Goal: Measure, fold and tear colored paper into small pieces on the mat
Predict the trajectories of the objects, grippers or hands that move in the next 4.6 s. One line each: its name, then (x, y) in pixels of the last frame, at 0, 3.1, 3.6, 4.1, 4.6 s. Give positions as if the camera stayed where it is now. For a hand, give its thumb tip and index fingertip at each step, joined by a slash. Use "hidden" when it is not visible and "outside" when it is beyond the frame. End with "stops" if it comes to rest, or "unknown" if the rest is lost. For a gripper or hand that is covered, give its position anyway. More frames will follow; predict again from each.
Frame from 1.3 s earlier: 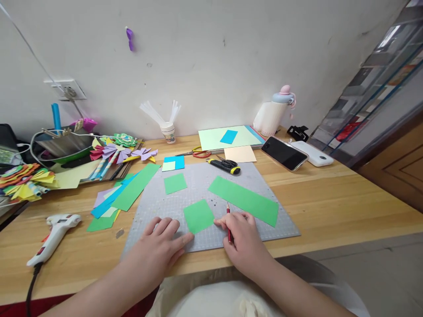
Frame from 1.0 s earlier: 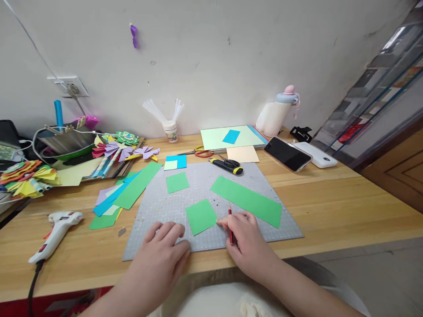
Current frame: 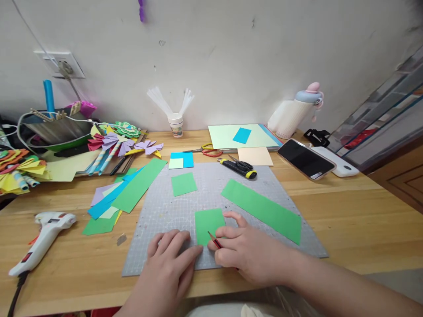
short creased green paper: (210, 226) (223, 245) (223, 249) (226, 245) (225, 226)
red pencil: (218, 244) (238, 232) (242, 242) (245, 234) (255, 228)
right hand: (228, 257)/(221, 268) (243, 249)/(232, 253) (241, 250)/(236, 261) (247, 245)/(234, 252) (242, 235)/(245, 235)

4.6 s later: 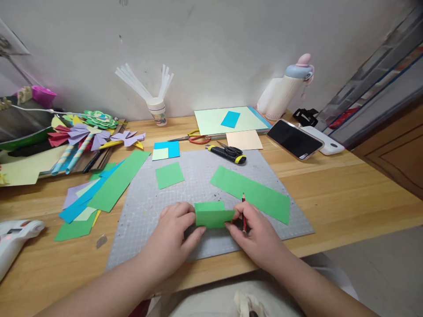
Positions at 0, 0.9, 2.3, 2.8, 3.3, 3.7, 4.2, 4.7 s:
red pencil: (244, 215) (245, 212) (244, 239) (244, 239) (242, 239) (235, 235) (241, 233) (255, 198)
left hand: (202, 227)/(199, 231) (200, 232)/(217, 232) (202, 237)/(221, 231) (186, 242)/(203, 234) (179, 242)/(193, 239) (191, 244)/(204, 235) (186, 243)/(200, 236) (211, 218)/(206, 199)
right hand: (231, 223)/(234, 223) (232, 221)/(231, 222) (241, 250)/(226, 238) (242, 250)/(226, 237) (241, 250)/(227, 242) (239, 248)/(228, 248) (255, 241)/(240, 250) (251, 204)/(248, 206)

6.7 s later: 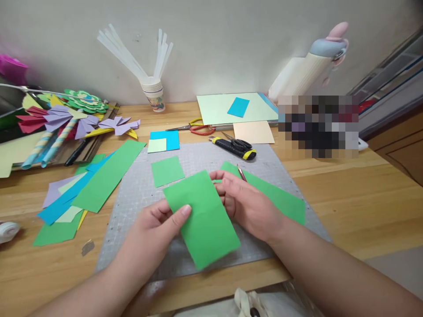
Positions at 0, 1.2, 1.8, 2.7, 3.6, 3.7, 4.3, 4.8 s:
short creased green paper: (202, 218) (197, 205) (198, 203) (198, 200) (197, 200) (201, 207) (211, 219) (211, 220)
left hand: (196, 208)/(200, 207) (170, 221)/(188, 219) (183, 197)/(182, 208) (187, 202)/(181, 209) (185, 197)/(179, 182) (181, 196)/(176, 181) (186, 215)/(203, 202) (186, 215)/(203, 201)
right hand: (217, 183)/(209, 182) (207, 201)/(208, 216) (199, 207)/(203, 213) (205, 197)/(212, 206) (219, 196)/(228, 205) (227, 200)/(237, 210) (233, 201)/(231, 199) (234, 204)/(234, 204)

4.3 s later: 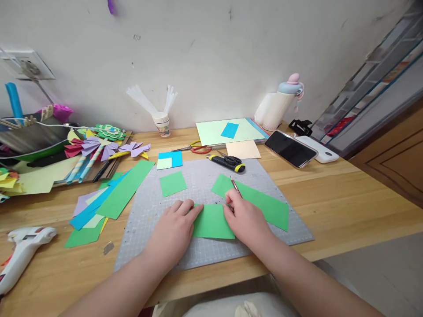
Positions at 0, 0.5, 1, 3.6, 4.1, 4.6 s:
short creased green paper: (210, 221) (210, 222) (206, 222) (112, 201) stops
long green paper strip: (251, 201) (251, 201) (251, 201) (251, 201) (254, 199) (226, 222)
left hand: (190, 218)/(203, 208) (189, 218)/(203, 207) (203, 254)/(200, 218) (224, 185)/(224, 176) (226, 182)/(223, 176) (193, 217)/(199, 213)
right hand: (228, 206)/(226, 205) (228, 208)/(229, 208) (232, 219)/(231, 221) unknown

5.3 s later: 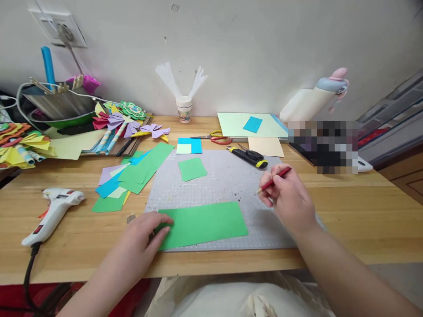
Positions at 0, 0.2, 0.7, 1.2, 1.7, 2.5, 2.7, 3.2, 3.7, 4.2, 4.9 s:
long green paper strip: (202, 225) (198, 224) (197, 227) (195, 227) (194, 229) (189, 227) (189, 227) (188, 227) stops
red pencil: (273, 180) (265, 195) (192, 246) (191, 247) (184, 253) (175, 253) stops
left hand: (169, 227)/(173, 226) (166, 225)/(170, 224) (162, 226)/(169, 225) (133, 268)/(142, 254) (139, 273)/(142, 250) (135, 272)/(143, 255) stops
right hand: (270, 173)/(274, 177) (260, 180)/(261, 193) (181, 256)/(183, 256) (180, 256)/(181, 256) (170, 265)/(171, 259) (161, 265)/(160, 256) stops

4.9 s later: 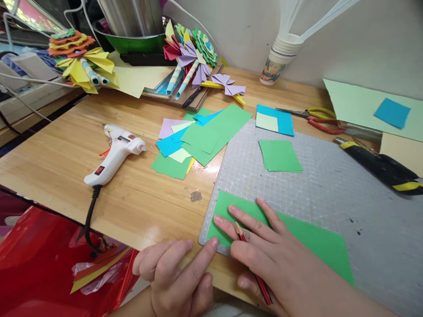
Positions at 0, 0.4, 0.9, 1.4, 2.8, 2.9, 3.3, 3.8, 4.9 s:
red pencil: (253, 263) (254, 263) (272, 252) (311, 266) (306, 284) (305, 274) (302, 280) (301, 279) (303, 275)
left hand: (206, 274)/(210, 245) (204, 268)/(211, 245) (217, 257)/(215, 260) (240, 235)/(241, 234) (231, 230)/(248, 230) stops
right hand: (234, 275)/(228, 257) (234, 275)/(228, 259) (261, 255)/(254, 257) (299, 273)/(292, 277) (285, 275)/(292, 279) (284, 276)/(294, 280) (284, 276)/(290, 280) (284, 276)/(294, 283) (286, 271)/(298, 278)

